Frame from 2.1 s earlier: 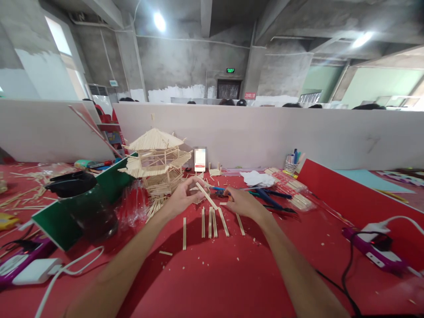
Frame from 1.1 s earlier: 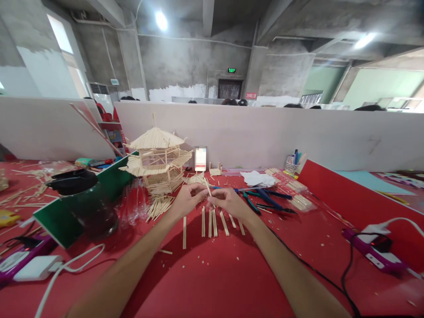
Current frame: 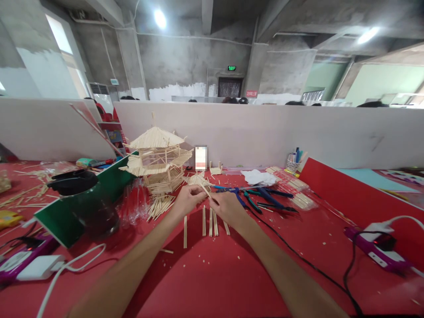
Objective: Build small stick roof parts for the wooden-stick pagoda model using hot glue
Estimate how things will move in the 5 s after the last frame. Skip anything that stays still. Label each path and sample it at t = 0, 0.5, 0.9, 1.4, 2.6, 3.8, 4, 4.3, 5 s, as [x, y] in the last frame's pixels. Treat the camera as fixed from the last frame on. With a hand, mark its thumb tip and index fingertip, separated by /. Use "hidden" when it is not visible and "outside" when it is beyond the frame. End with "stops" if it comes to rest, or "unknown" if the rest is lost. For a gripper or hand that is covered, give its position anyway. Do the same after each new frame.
flat wooden stick: [233, 219] [233, 219] [233, 219] [233, 219] [233, 219] [233, 219] [233, 219] [233, 219] [231, 208]
left hand: [207, 195]/[206, 198] [205, 196]/[207, 198] [206, 195]/[206, 198] [211, 194]/[206, 198] [188, 177]/[185, 182] [200, 191]/[203, 185] [207, 192]/[208, 191] [206, 186]/[206, 181] [210, 192]/[204, 192]
right hand: [211, 198]/[210, 205] [210, 200]/[211, 210] [208, 199]/[209, 212] [209, 200]/[210, 210] [213, 191]/[217, 201] [204, 199]/[204, 202] [202, 203]/[201, 205] [206, 196]/[204, 198] [229, 206]/[231, 210]

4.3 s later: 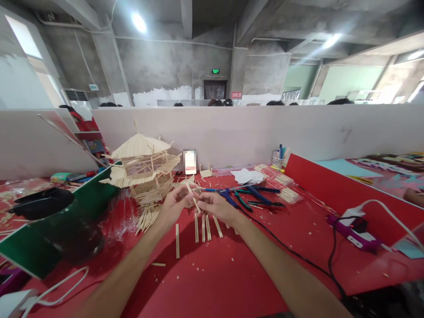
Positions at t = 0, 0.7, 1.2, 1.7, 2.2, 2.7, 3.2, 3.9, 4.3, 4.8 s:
flat wooden stick: [193, 198] [193, 204] [200, 205] [197, 202] [188, 202] hidden hidden [186, 205] [188, 198] [190, 197]
flat wooden stick: [226, 223] [223, 211] [203, 203] [198, 203] [198, 204] [203, 199] [197, 193] [186, 200] [189, 197] [190, 197]
left hand: [195, 193]/[196, 187] [200, 198]/[194, 198] [206, 204]/[202, 200] [205, 200]/[196, 200] [192, 196]/[187, 203] [150, 203]/[152, 202] unknown
right hand: [196, 203]/[195, 205] [221, 209]/[224, 213] [202, 201]/[206, 196] [198, 202]/[201, 198] [200, 201]/[199, 191] [206, 195]/[211, 185] [208, 190]/[212, 190] [197, 203]/[203, 201] [191, 210]/[190, 211] [190, 209]/[191, 210]

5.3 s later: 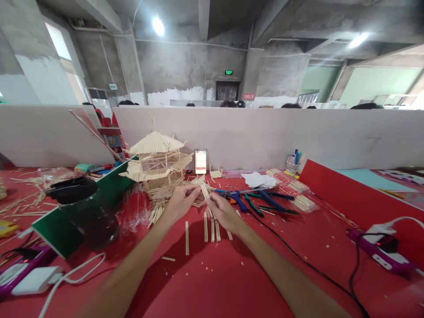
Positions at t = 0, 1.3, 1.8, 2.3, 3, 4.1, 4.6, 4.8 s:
left hand: [205, 189]/[206, 193] [204, 191]/[205, 188] [201, 200]/[205, 200] [206, 200]/[206, 201] [200, 194]/[203, 197] [207, 197]/[206, 201] [205, 191]/[205, 195] [207, 189]/[204, 194]

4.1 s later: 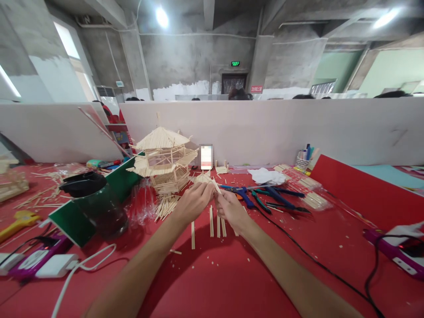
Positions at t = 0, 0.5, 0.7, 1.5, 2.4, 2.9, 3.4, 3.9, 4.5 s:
flat wooden stick: [216, 188] [213, 189] [214, 189] [222, 193] [209, 191] [209, 189] [210, 189] [211, 191] [203, 187]
flat wooden stick: [218, 188] [216, 188] [216, 188] [224, 189] [215, 189] [214, 188] [217, 189] [217, 190] [232, 190]
left hand: [212, 193]/[211, 196] [211, 186]/[210, 191] [212, 185]/[209, 190] [174, 197]/[174, 195] [205, 184]/[201, 188] [205, 182]/[205, 176] [214, 205]/[206, 168] [217, 208]/[209, 170] [210, 201]/[202, 168]
right hand: [210, 189]/[218, 199] [210, 192]/[212, 198] [211, 192]/[211, 198] [220, 187]/[214, 190] [211, 193]/[210, 203] [212, 193]/[206, 199] [211, 193]/[206, 200] [209, 194]/[207, 203] [230, 193]/[226, 195]

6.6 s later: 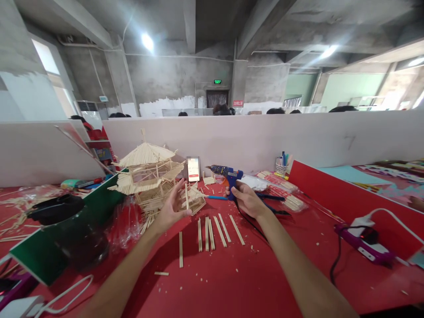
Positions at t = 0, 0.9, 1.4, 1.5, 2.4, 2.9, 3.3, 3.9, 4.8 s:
blue hot glue gun: [229, 176] [219, 189] [219, 188] [219, 188] [219, 190] [217, 194] [216, 195] [216, 196] [230, 182]
left hand: [191, 211]/[184, 179] [189, 219]/[189, 182] [189, 219]/[189, 182] [189, 219]/[189, 182] [189, 218]/[189, 182] [190, 217]/[188, 182] [190, 216]/[189, 182] [189, 214]/[189, 181] [195, 211]/[187, 180]
right hand: [230, 188]/[228, 186] [215, 193]/[221, 204] [215, 193]/[223, 205] [215, 194]/[223, 205] [216, 194]/[218, 202] [215, 197]/[219, 206] [215, 199]/[219, 205] [215, 201]/[220, 204] [224, 193]/[231, 194]

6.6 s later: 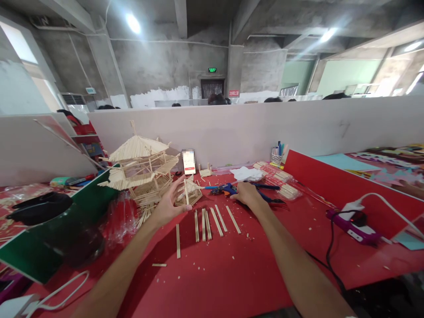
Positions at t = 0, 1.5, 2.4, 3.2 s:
flat wooden stick: [186, 192] [187, 194] [194, 200] [198, 203]
flat wooden stick: [221, 218] [224, 214] [207, 194] [200, 199]
left hand: [191, 205]/[185, 175] [193, 207]/[186, 175] [201, 216]/[195, 180] [205, 221]/[199, 183]
right hand: [231, 197]/[236, 191] [222, 212]/[227, 216] [206, 197]/[202, 192] [199, 204]/[195, 199]

